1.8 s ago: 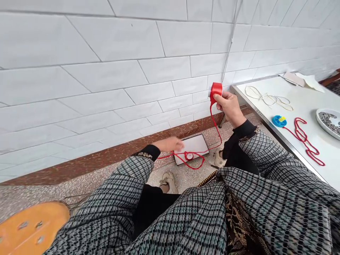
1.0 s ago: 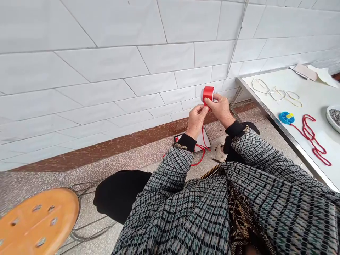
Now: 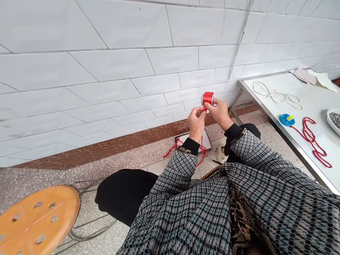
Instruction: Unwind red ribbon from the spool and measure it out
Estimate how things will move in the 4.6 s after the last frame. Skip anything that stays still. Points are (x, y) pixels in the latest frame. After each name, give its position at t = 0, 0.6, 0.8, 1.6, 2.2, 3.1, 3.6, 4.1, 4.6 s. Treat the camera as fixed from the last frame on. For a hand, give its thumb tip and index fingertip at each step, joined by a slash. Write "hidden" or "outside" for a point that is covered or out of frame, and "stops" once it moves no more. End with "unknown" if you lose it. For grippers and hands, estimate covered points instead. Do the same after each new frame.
red ribbon spool: (208, 99) (210, 101) (211, 103) (209, 102) (210, 107) (211, 108) (202, 101) (201, 100) (200, 98)
left hand: (205, 111)/(204, 111) (211, 114)/(208, 116) (209, 118)/(208, 119) (209, 113)/(208, 114) (209, 117)/(208, 120) (208, 127)/(209, 127) (195, 115)/(197, 121) (199, 110)/(195, 110) (201, 106)/(200, 107)
right hand: (204, 103)/(207, 107) (207, 104)/(208, 107) (208, 103)/(209, 107) (206, 105)/(206, 108) (207, 107)/(208, 111) (209, 105)/(212, 108) (202, 99)/(203, 101) (199, 95)/(204, 101) (197, 100)/(199, 103)

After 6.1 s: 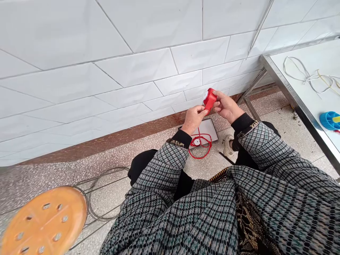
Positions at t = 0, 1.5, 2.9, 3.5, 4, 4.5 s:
red ribbon spool: (210, 98) (203, 105) (210, 98) (209, 101) (212, 102) (212, 103)
left hand: (208, 111)/(208, 113) (207, 114)/(200, 96) (209, 110)/(206, 109) (208, 108)/(206, 115) (209, 111)/(208, 109) (206, 113)/(207, 112)
right hand: (211, 92)/(215, 95) (206, 93)/(206, 103) (208, 99)/(210, 105) (208, 100)/(210, 105) (211, 98)/(214, 102) (211, 100)/(214, 103)

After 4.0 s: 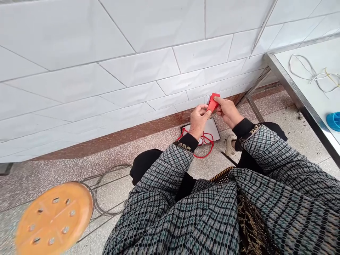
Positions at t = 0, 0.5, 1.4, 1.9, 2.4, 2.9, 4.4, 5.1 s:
red ribbon spool: (214, 101) (214, 102) (215, 103) (213, 104) (212, 105) (212, 110) (213, 105) (211, 107)
left hand: (212, 111)/(211, 109) (208, 113)/(209, 112) (215, 112)/(213, 114) (213, 114)/(210, 116) (211, 114)/(206, 117) (212, 122)/(210, 101) (212, 113)/(207, 118) (214, 116)/(210, 98)
right hand: (213, 97)/(216, 101) (213, 99)/(217, 103) (216, 99)/(218, 102) (216, 98)/(219, 99) (216, 100)/(218, 101) (215, 105)/(218, 106) (217, 100)/(220, 101) (213, 100)/(217, 104)

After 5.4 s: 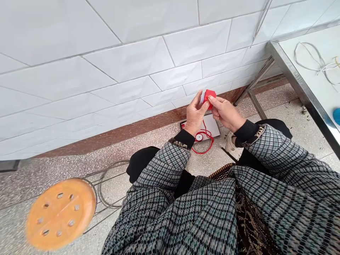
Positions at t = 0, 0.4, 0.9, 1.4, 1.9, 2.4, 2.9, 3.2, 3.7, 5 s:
red ribbon spool: (209, 98) (225, 82) (241, 77) (206, 98) (200, 102) (205, 130) (205, 136) (207, 137) (215, 137) (222, 120)
left hand: (209, 101)/(203, 89) (220, 115)/(218, 119) (154, 104)/(159, 110) (202, 100)/(198, 93) (201, 102)/(198, 91) (205, 134)/(210, 114) (204, 137)/(208, 115) (206, 137)/(210, 118) (186, 123)/(188, 124) (212, 141)/(219, 128)
right hand: (204, 93)/(211, 102) (221, 76)/(226, 84) (243, 67)/(240, 78) (202, 95)/(204, 100) (200, 101)/(203, 104) (205, 125)/(204, 126) (206, 142)/(198, 134) (204, 143)/(199, 136) (214, 135)/(206, 130) (227, 112)/(210, 112)

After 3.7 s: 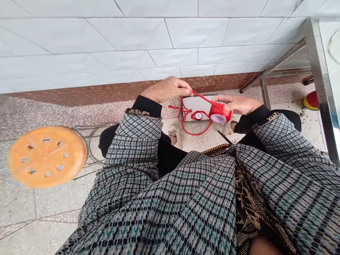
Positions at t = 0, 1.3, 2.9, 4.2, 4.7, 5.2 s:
red ribbon spool: (220, 113) (232, 97) (233, 101) (248, 108) (243, 121) (226, 104)
left hand: (192, 94)/(193, 96) (214, 119)/(224, 108) (230, 109)/(228, 101) (228, 120)/(231, 116) unknown
right hand: (221, 110)/(212, 106) (242, 88)/(221, 87) (229, 105)/(223, 99) (250, 108)/(238, 83) (244, 125)/(228, 96) (221, 108)/(210, 83)

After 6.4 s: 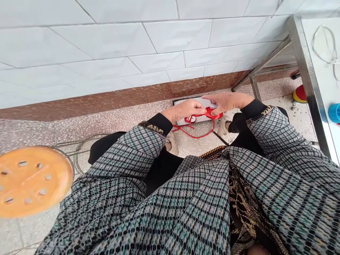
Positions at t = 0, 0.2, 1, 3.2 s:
red ribbon spool: (214, 112) (213, 113) (211, 110) (275, 33)
left hand: (207, 114)/(200, 118) (202, 116)/(196, 118) (191, 108)/(192, 110) unknown
right hand: (212, 117)/(201, 97) (211, 118)/(200, 103) (212, 115)/(202, 108) (292, 30)/(269, 24)

